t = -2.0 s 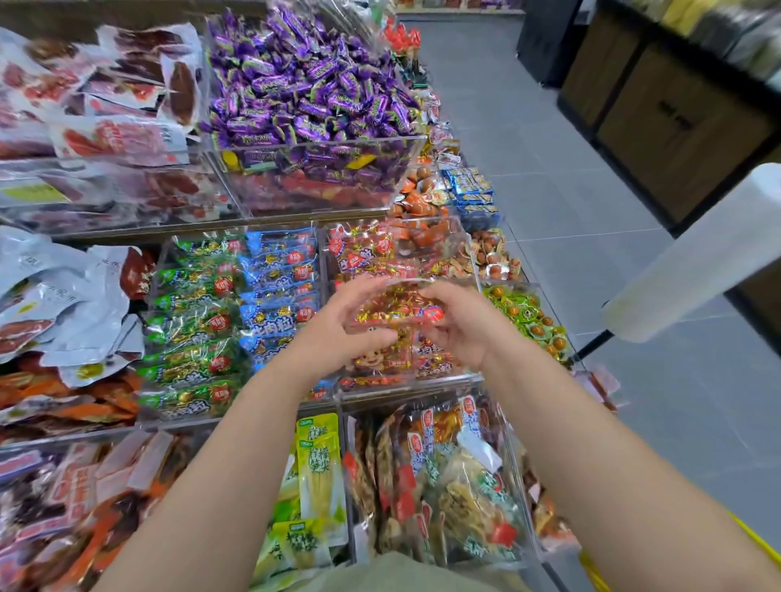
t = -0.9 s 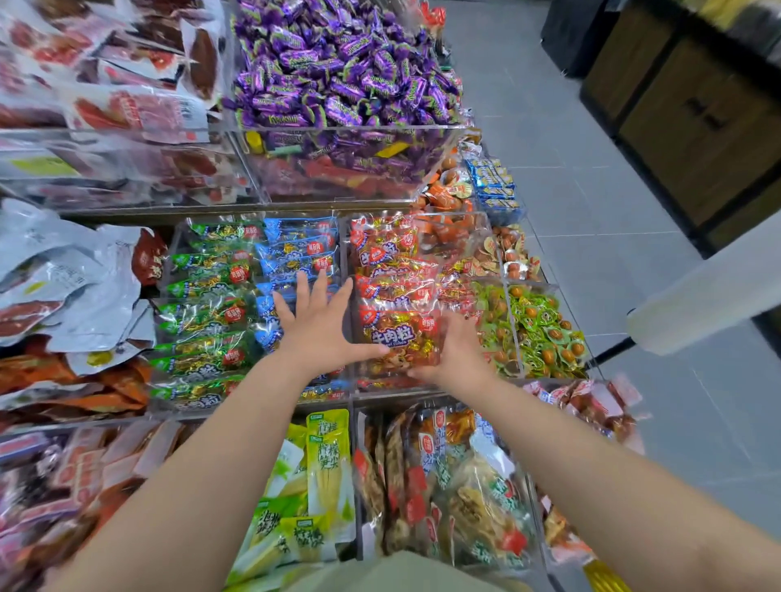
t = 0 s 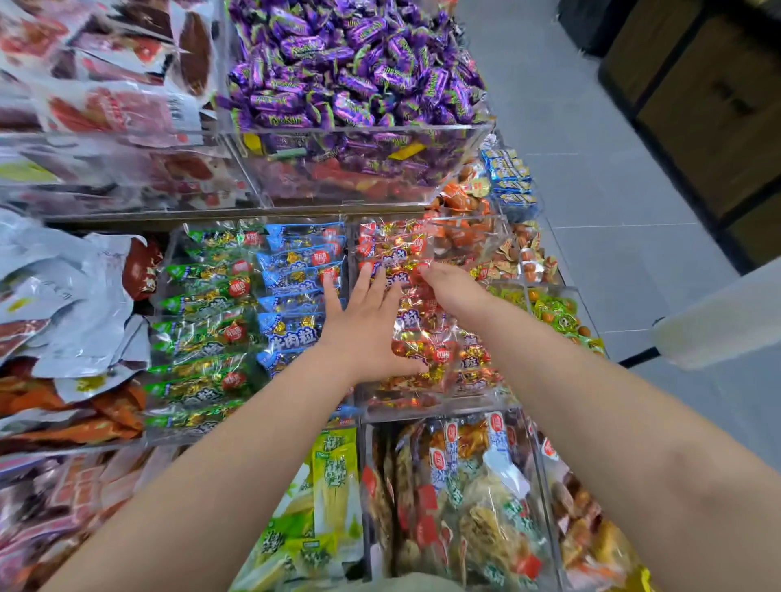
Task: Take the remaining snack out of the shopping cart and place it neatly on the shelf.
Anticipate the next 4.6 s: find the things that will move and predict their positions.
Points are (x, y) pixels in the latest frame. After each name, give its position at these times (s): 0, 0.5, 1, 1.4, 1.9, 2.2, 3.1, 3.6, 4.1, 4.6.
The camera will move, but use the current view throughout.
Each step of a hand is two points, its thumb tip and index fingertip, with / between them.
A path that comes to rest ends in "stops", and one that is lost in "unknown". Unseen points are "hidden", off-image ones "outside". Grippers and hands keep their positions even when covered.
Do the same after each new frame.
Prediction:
left hand: (428, 361)/(397, 274) (422, 359)/(397, 270) (419, 356)/(393, 290) (444, 492)/(447, 509) outside outside (715, 580)/(708, 582) (682, 541)/(669, 532) (670, 533)/(673, 532) (730, 565)/(707, 525)
right hand: (421, 264)/(413, 274) (450, 261)/(434, 276) (503, 365)/(493, 355) (536, 514)/(533, 515) outside outside outside outside outside outside

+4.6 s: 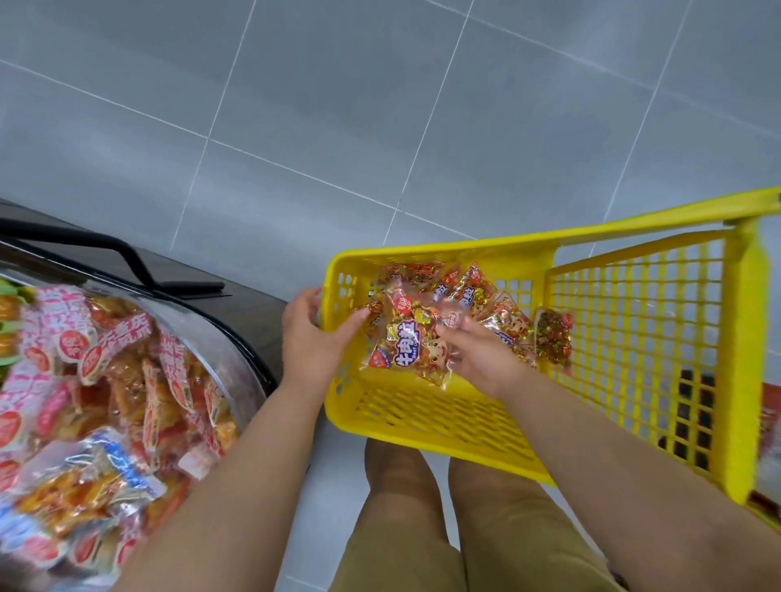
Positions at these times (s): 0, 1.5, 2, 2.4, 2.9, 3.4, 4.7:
red beef snack packet: (554, 337) (554, 337) (545, 329) (535, 332) (507, 328) (363, 454) outside
red beef snack packet: hidden (434, 333) (416, 346) (418, 359) (381, 352) outside outside
left hand: (366, 309)/(330, 286) (450, 322)/(418, 302) (423, 343)/(398, 328) (427, 355)/(400, 336) (388, 360)/(359, 337) outside unknown
right hand: (429, 329)/(430, 315) (454, 323)/(451, 323) (544, 336)/(579, 319) (554, 331)/(556, 316) (544, 316)/(537, 299) (372, 476)/(356, 376) outside

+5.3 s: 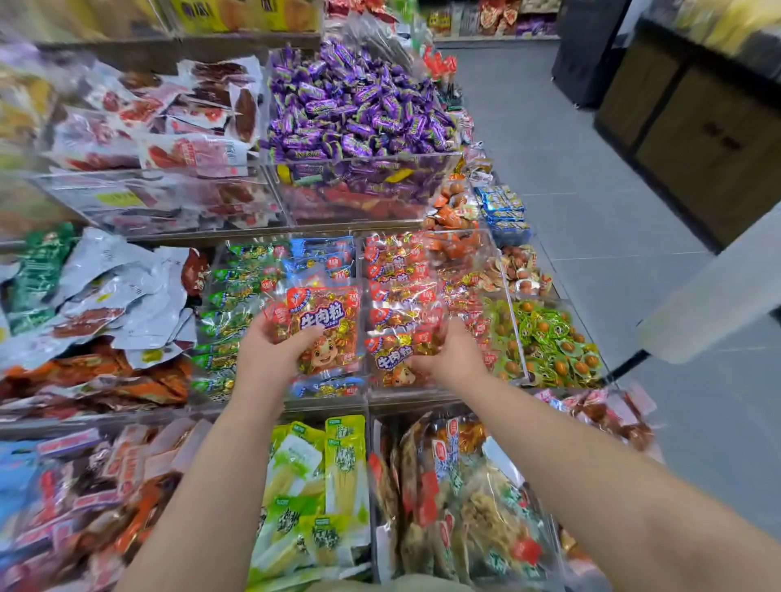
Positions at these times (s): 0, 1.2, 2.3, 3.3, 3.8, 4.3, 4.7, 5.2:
red beef snack packet: hidden hidden (380, 277) (387, 274) (458, 270) (483, 249) (451, 257) (460, 256)
red beef snack packet: (320, 330) (356, 305) (451, 257) (445, 256) hidden hidden hidden hidden
left hand: (322, 324)/(299, 308) (358, 304)/(333, 287) (375, 233)/(352, 257) (384, 238)/(376, 257) (444, 267)/(421, 250) (443, 289)/(412, 259) (443, 247)/(443, 241) (444, 307)/(412, 246)
right hand: (404, 359)/(435, 334) (402, 362)/(430, 304) (464, 255)/(478, 233) (458, 269)/(455, 252) (466, 273)/(479, 263) (479, 241)/(518, 239) (453, 271)/(485, 198) (470, 258)/(462, 221)

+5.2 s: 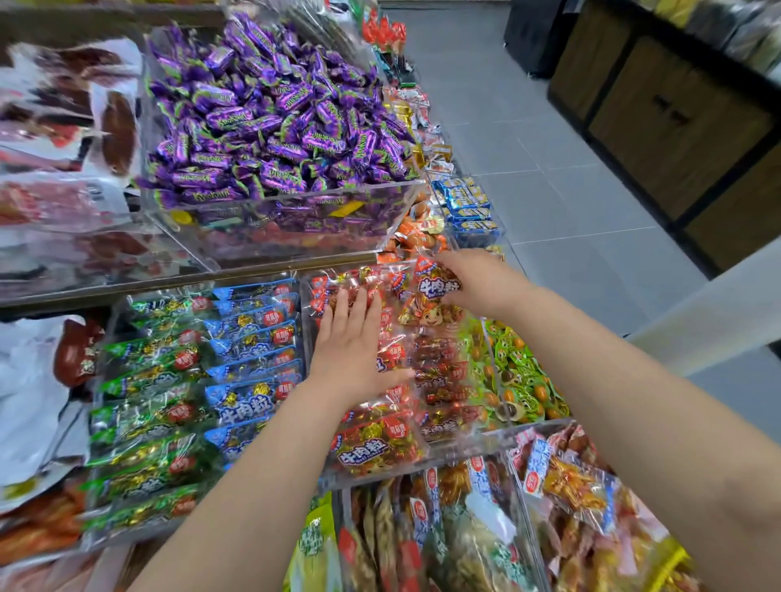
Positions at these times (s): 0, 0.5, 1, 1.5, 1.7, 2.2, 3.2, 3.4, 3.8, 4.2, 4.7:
left hand: (415, 364)/(371, 287) (411, 366)/(375, 295) (412, 370)/(375, 290) (406, 358)/(376, 291) (390, 339)/(380, 310) outside outside outside (713, 578)/(723, 587) (687, 558)/(670, 561) (678, 547)/(662, 555)
right hand: (442, 296)/(429, 250) (448, 287)/(423, 261) (409, 340)/(408, 273) (410, 333)/(412, 268) (435, 346)/(433, 312) outside outside outside outside outside outside

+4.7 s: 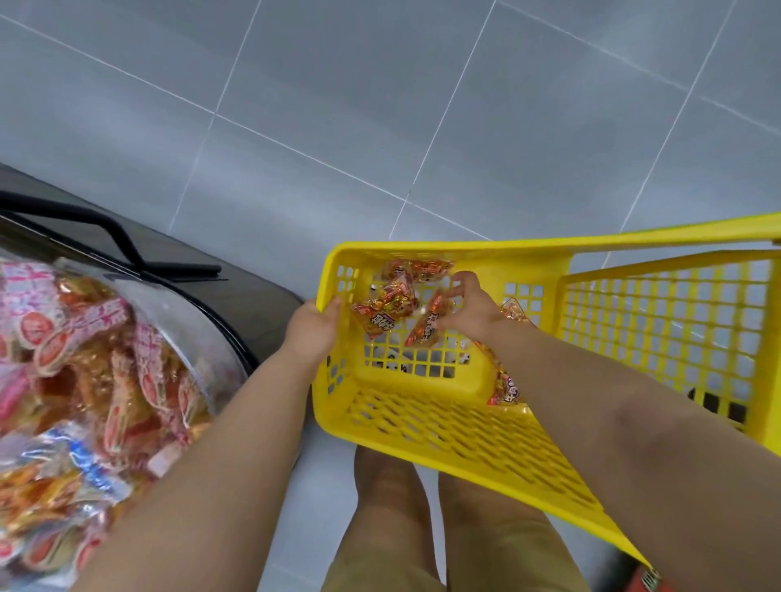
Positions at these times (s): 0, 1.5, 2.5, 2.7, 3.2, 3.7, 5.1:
red beef snack packet: (430, 320) (297, 296) (307, 252) (296, 255) (279, 269) hidden hidden
red beef snack packet: (384, 306) (406, 312) (351, 296) (328, 298) (321, 306) (260, 360) outside
red beef snack packet: (417, 270) (417, 270) (417, 270) (417, 270) (417, 293) (390, 359) outside
left hand: (338, 291)/(342, 306) (299, 300)/(295, 287) (331, 285)/(320, 268) (305, 287)/(298, 274) (297, 299)/(290, 291) (210, 381)/(206, 358) outside
right hand: (431, 323)/(448, 283) (400, 317)/(433, 297) (394, 276)/(395, 285) (435, 281)/(469, 276) (431, 297)/(440, 296) (449, 375)/(450, 335) outside

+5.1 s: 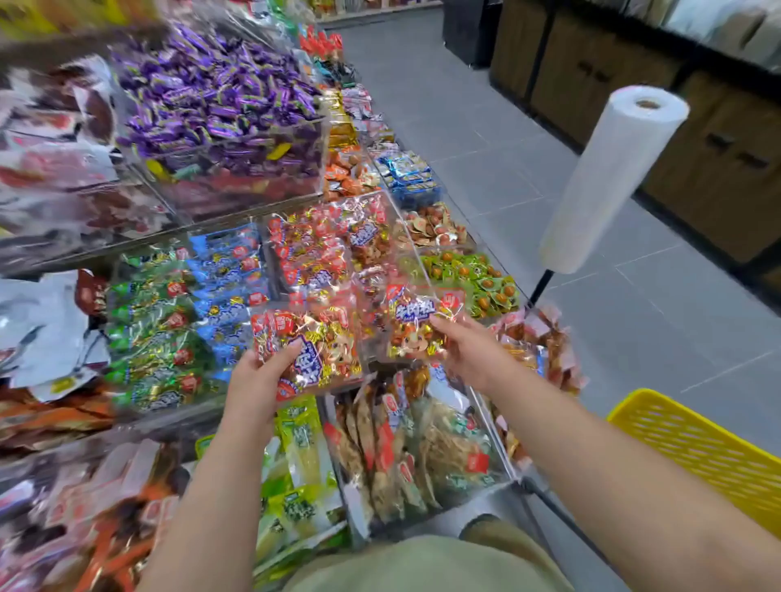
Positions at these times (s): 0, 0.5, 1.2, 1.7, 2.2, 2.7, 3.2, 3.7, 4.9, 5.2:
red beef snack packet: hidden hidden hidden hidden (300, 245) (310, 250) (288, 266) (304, 259) (319, 271) (319, 271)
red beef snack packet: (312, 348) (283, 272) (283, 263) (303, 259) (352, 238) (380, 239) (369, 247) (373, 239) (365, 236) (365, 236)
red beef snack packet: (419, 322) (372, 243) (368, 238) (358, 215) stops
left hand: (303, 344)/(294, 340) (262, 258)/(239, 274) (271, 256)/(266, 256) (293, 248)/(284, 255) (330, 248)/(309, 246) (316, 248)/(301, 240) (293, 265)/(283, 261) (300, 254)/(300, 254) (363, 331)/(332, 253) (362, 331)/(332, 253)
right hand: (426, 324)/(432, 319) (375, 242)/(398, 221) (390, 271)/(373, 258) (347, 221)/(349, 234) (341, 254)/(399, 222) (367, 255)/(396, 197) (382, 267)/(367, 225) (357, 264)/(360, 254) (382, 296)/(354, 252) (384, 262)/(353, 221)

